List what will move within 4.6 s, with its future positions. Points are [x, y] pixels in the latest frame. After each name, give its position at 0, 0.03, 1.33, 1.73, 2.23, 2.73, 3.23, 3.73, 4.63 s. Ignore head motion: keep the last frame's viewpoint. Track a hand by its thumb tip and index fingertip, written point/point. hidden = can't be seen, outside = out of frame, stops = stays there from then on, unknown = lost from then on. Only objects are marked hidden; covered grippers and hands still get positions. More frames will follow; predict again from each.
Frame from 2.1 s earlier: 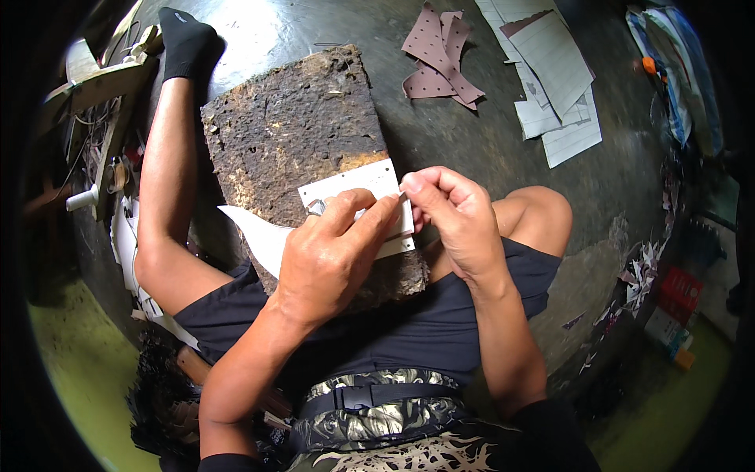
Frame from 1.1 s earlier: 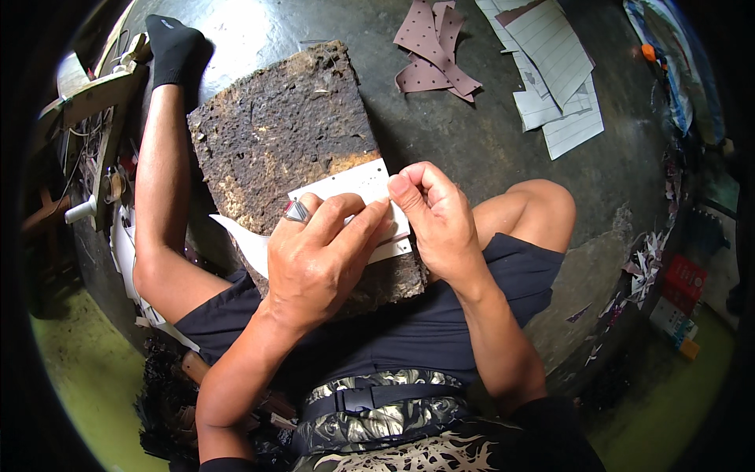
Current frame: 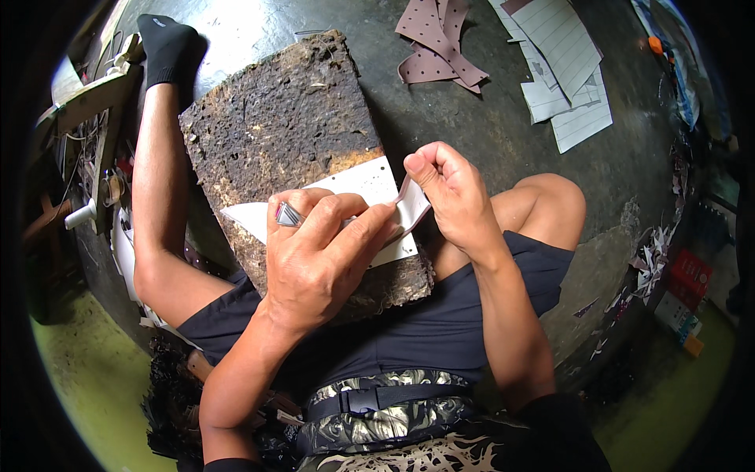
pink polka-dot fabric piece with white backing: [407, 215] [407, 215] [401, 228] [400, 228] [404, 239] [412, 237] [414, 233] [416, 228] [419, 220]
right hand: [407, 157]/[406, 171] [407, 156]/[406, 170] [404, 149]/[417, 156] [404, 144]/[420, 147] [416, 179]/[404, 187] [402, 177]/[402, 191] [404, 175]/[405, 186] [407, 172]/[406, 184] [412, 173]/[420, 177]

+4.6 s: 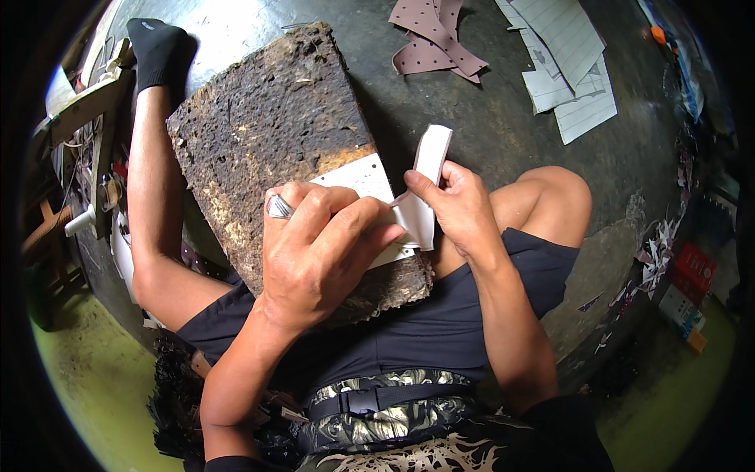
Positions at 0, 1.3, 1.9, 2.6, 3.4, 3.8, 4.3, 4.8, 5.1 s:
pink polka-dot fabric piece with white backing: [418, 217] [414, 216] [414, 235] [424, 231] [498, 289] [434, 242] [557, 137] [429, 28] [416, 35]
left hand: [385, 227]/[378, 211] [380, 229]/[369, 206] [364, 226]/[370, 206] [367, 230]/[379, 205] [433, 242]/[475, 270] [403, 256]/[413, 229] [381, 318]/[388, 274] [173, 320]/[170, 306] [142, 264]/[128, 261]
right hand: [410, 168]/[419, 171] [415, 176]/[410, 187] [398, 194]/[405, 199] [399, 186]/[402, 200] [508, 362]/[503, 322] [543, 227]/[486, 184] [569, 105]/[570, 61] [462, 63]/[469, 47] [470, 99]/[472, 78]

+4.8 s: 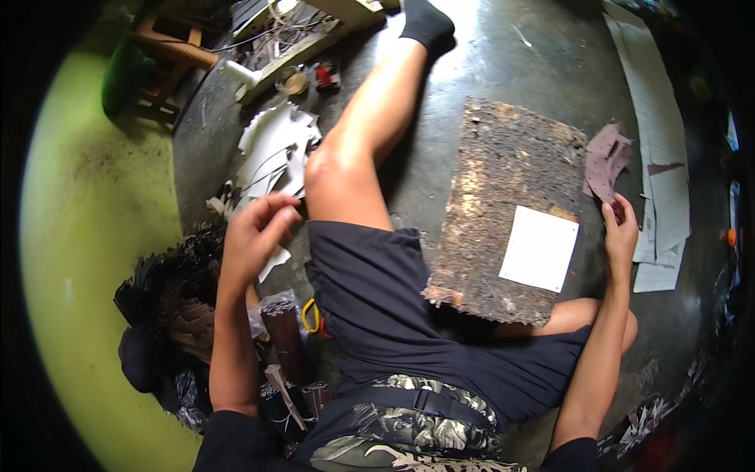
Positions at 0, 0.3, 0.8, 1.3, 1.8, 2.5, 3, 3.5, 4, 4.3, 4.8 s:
curved white-backed fabric piece with pink edge: hidden hidden [285, 141] [517, 286] [521, 297] [521, 298] [520, 299] [523, 298] [522, 296] stops
left hand: [291, 218]/[295, 206] [270, 156]/[256, 142] [282, 153]/[266, 132] [483, 302]/[504, 262] [542, 273]/[555, 256] [543, 274]/[558, 261] [538, 277]/[553, 264] [537, 269]/[560, 253] [538, 268]/[552, 256] stops
right hand: [605, 202]/[612, 193] [603, 228]/[609, 215] [597, 262]/[603, 248] [559, 278]/[559, 265] [556, 270]/[556, 259] [562, 257]/[554, 257] [564, 254]/[553, 257] [565, 246]/[555, 251] stops

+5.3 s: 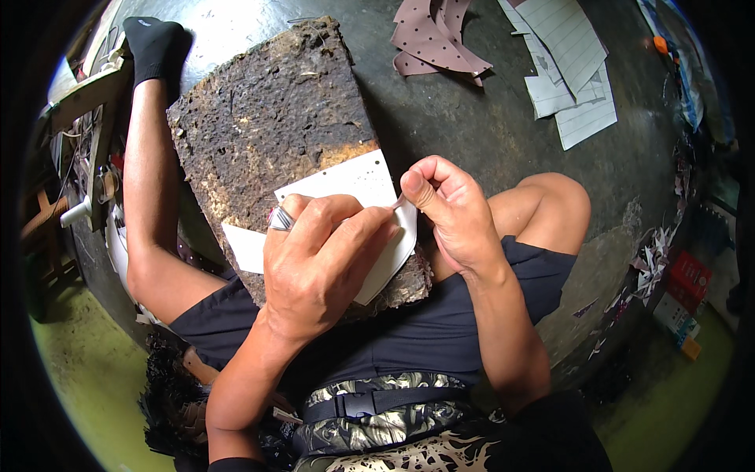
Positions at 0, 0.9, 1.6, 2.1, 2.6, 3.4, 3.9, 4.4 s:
curved white-backed fabric piece with pink edge: [383, 267] [399, 261] [407, 248] [417, 241] [420, 236] [428, 222] [432, 215] [436, 210]
left hand: [378, 231]/[381, 213] [378, 239]/[381, 220] [379, 242]/[382, 226] [380, 241]/[386, 218] [375, 245]/[384, 222] [380, 248]/[389, 221] [379, 245]/[387, 219] [375, 240]/[379, 220]
right hand: [405, 172]/[401, 182] [409, 162]/[411, 172] [410, 149]/[419, 164] [398, 195]/[464, 127] [397, 193]/[447, 125] [402, 187]/[432, 108] [407, 186]/[428, 111] [414, 175]/[437, 104]

